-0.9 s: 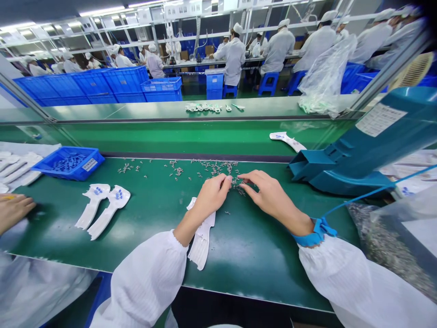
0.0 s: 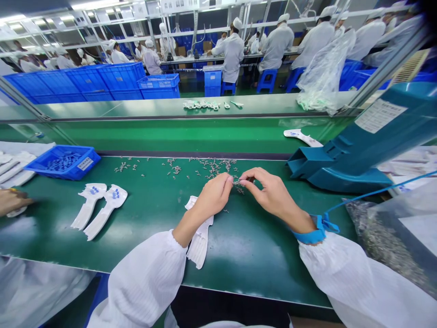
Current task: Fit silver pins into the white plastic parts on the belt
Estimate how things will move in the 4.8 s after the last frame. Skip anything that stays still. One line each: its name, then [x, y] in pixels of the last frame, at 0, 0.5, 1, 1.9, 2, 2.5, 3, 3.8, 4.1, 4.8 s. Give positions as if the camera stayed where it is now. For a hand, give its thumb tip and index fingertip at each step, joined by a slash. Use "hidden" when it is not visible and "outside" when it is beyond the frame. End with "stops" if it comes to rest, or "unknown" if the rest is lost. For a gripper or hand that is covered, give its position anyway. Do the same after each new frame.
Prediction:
small silver pins: [236, 181] [239, 181] [240, 175] [240, 173] [240, 173] [243, 179] [244, 181] [244, 180] [240, 179] [242, 182]
left hand: [235, 177]/[231, 189] [243, 175]/[229, 191] [240, 177]/[239, 174] [236, 176]/[240, 172] [235, 176]/[237, 171] [240, 182]/[244, 178] [241, 180]/[244, 186] [241, 180]/[244, 186] [239, 176]/[240, 188] [241, 178]/[240, 191]

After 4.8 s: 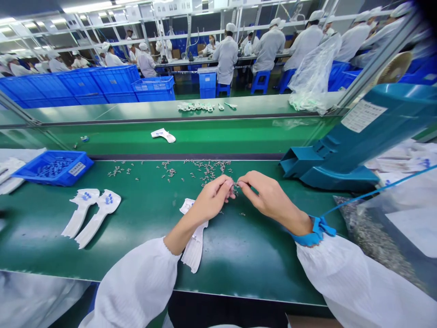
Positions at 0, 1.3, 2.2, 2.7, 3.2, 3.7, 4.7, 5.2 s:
small silver pins: [236, 184] [219, 223] [206, 245] stops
left hand: [234, 180]/[233, 193] [213, 264]/[202, 226] [216, 263]/[200, 226] stops
right hand: [240, 185]/[235, 189] [219, 223]/[218, 229] [201, 243]/[204, 251] [205, 243]/[206, 245] [204, 242]/[208, 251] [206, 242]/[210, 249] [241, 220]/[238, 219] [231, 231]/[231, 240]

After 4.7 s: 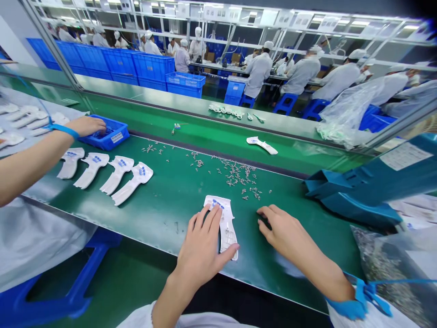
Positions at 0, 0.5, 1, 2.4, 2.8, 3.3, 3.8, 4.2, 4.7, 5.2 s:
white plastic part with blue marks: [225, 222] [226, 221] [225, 221] [372, 148] stops
small silver pins: hidden hidden hidden hidden hidden [245, 190] [252, 184] [262, 179] [264, 182] [267, 178]
right hand: [262, 219]/[257, 218] [253, 226]/[250, 234] [232, 228]/[232, 236] [260, 157]/[252, 157] [265, 173]/[261, 173] [252, 193]/[245, 191] [255, 187]/[250, 183] [264, 181]/[260, 179] [264, 184]/[264, 175] [271, 178]/[269, 175]

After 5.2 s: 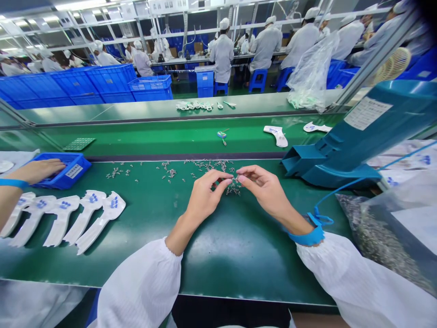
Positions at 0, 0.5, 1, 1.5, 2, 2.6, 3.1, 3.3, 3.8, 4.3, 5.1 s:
small silver pins: [235, 178] [232, 180] [232, 179] [233, 183] [234, 183] [235, 183] [235, 184] [235, 185] [234, 187] [232, 180] [231, 180]
left hand: [231, 180]/[235, 180] [230, 182]/[233, 182] [227, 181]/[230, 180] [233, 188]/[235, 185] [234, 186]/[234, 183] [234, 185]/[234, 185] [236, 185]/[238, 189] [234, 182]/[238, 190] [234, 184]/[234, 193] [232, 183]/[235, 184] [232, 181]/[232, 183]
right hand: [238, 177]/[237, 173] [234, 181]/[236, 178] [236, 182]/[239, 177] [235, 184]/[237, 182] [236, 185]/[238, 180] [236, 185]/[239, 181] [241, 185]/[241, 183] [244, 186]/[241, 187] [239, 187]/[240, 188] [238, 181]/[234, 179] [233, 179]/[236, 178]

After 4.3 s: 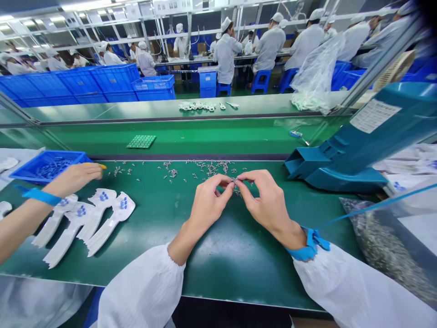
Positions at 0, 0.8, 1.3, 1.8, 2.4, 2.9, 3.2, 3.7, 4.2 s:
white plastic part with blue marks: [114, 220] [114, 220] [114, 220] [114, 220] [175, 236] [227, 240] [226, 242] [223, 253] [225, 249]
small silver pins: [234, 181] [234, 181] hidden hidden hidden hidden [230, 232] [222, 241] [227, 259]
left hand: [234, 184]/[237, 185] [234, 182]/[234, 185] [234, 176]/[236, 180] [157, 206]/[159, 193] [187, 259]/[190, 244] [226, 249]/[235, 234] [229, 249]/[233, 235] [219, 245]/[225, 245] [241, 282]/[222, 235]
right hand: [240, 183]/[236, 181] [235, 181]/[238, 179] [258, 164]/[256, 163] outside/[426, 98] [243, 195]/[238, 195] [243, 207]/[238, 200] [230, 232]/[225, 215] [221, 240]/[220, 229] [228, 256]/[211, 237]

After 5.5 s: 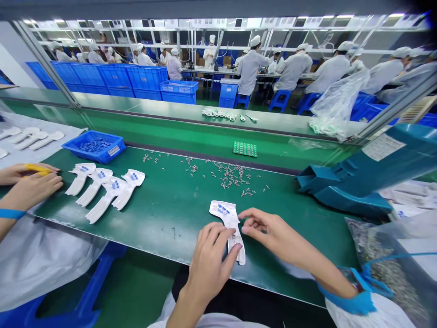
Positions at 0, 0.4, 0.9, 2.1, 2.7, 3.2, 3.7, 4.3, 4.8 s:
white plastic part with blue marks: [232, 226] [231, 226] [230, 223] [233, 164] [286, 145] stops
white plastic part with blue marks: [130, 186] [130, 186] [130, 186] [130, 186] [129, 186] [132, 189] [200, 215] [224, 215] [223, 214]
white plastic part with blue marks: [109, 196] [109, 196] [109, 196] [109, 196] [113, 190] [113, 195] [181, 218] [205, 222] [197, 216]
white plastic part with blue marks: [96, 183] [96, 183] [96, 183] [96, 183] [94, 181] [97, 182] [163, 199] [176, 204] [176, 204]
white plastic part with blue marks: [81, 176] [81, 176] [81, 176] [81, 176] [81, 176] [75, 178] [135, 196] [150, 198] [150, 198]
left hand: [235, 245]/[237, 234] [230, 241]/[234, 244] [243, 252]/[233, 222] [228, 238]/[211, 207] [125, 198]/[105, 189] [123, 190]/[105, 183] [187, 215]/[166, 199] [233, 254]/[239, 244] [222, 250]/[228, 234]
right hand: [243, 226]/[238, 221] [233, 234]/[232, 239] [236, 228]/[239, 238] [235, 171]/[235, 176] [259, 178]/[256, 177] [263, 179]/[261, 179] [263, 179]/[262, 180] [231, 222]/[231, 231] [230, 221]/[231, 227]

